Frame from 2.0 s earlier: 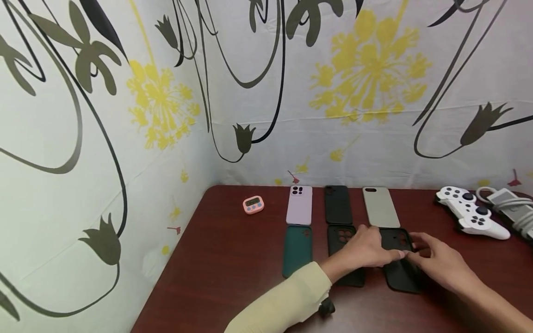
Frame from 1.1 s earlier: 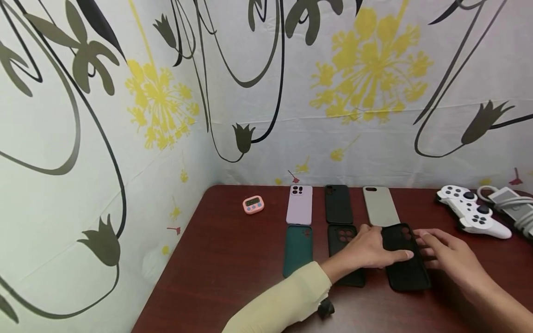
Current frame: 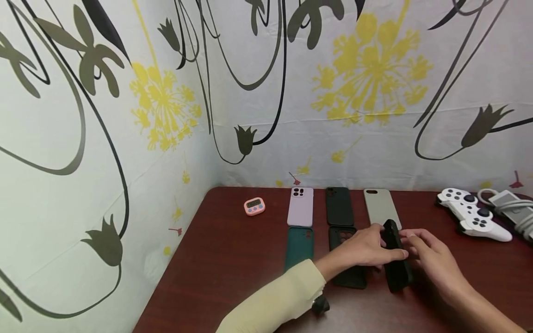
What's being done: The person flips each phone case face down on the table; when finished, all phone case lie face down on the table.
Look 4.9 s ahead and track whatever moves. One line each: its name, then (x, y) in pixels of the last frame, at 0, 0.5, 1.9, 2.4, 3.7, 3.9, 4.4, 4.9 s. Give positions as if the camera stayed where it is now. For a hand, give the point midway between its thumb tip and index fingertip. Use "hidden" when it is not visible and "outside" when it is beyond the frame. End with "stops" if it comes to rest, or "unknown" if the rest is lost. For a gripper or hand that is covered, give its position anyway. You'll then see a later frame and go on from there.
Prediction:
left hand: (402, 243) (390, 239) (388, 242) (390, 244) (391, 245) (393, 242) (351, 226) (336, 238)
right hand: (409, 232) (395, 240) (411, 240) (412, 244) (411, 248) (411, 247) (401, 237) (373, 240)

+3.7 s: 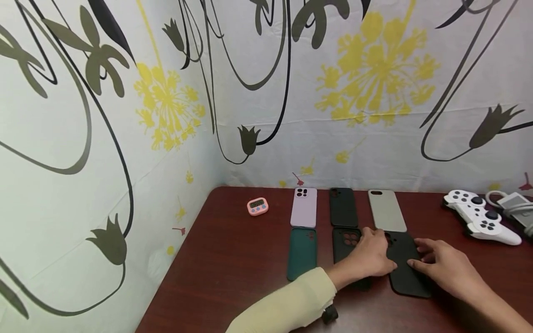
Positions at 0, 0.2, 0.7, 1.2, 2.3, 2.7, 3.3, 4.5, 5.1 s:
left hand: (396, 247) (398, 244) (355, 227) (339, 239) (345, 246) (346, 246) (351, 246) (352, 236) (341, 231)
right hand: (416, 250) (417, 249) (406, 239) (377, 242) (372, 248) (375, 247) (374, 242) (359, 238) (351, 249)

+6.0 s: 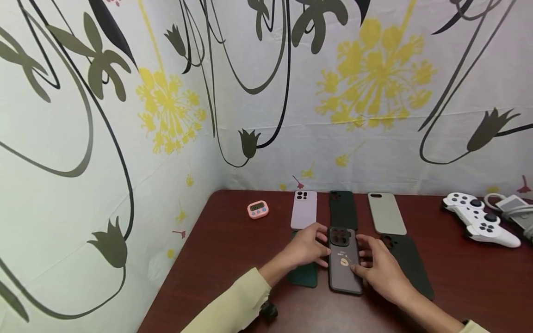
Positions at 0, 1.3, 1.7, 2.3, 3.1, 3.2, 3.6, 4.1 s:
left hand: (336, 241) (341, 241) (340, 240) (332, 236) (295, 240) (295, 241) (297, 242) (297, 245)
right hand: (359, 251) (363, 249) (361, 249) (352, 240) (324, 248) stops

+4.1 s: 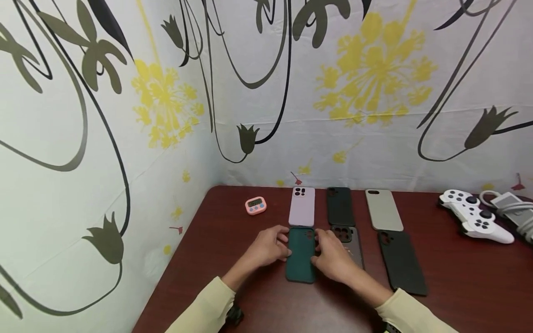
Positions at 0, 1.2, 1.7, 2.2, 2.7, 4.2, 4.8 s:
teal green phone case: (301, 253) (303, 252) (309, 251) (314, 250) (310, 249) (298, 248) (297, 248)
left hand: (295, 242) (296, 243) (305, 244) (313, 237) (317, 234) (297, 226) (292, 228)

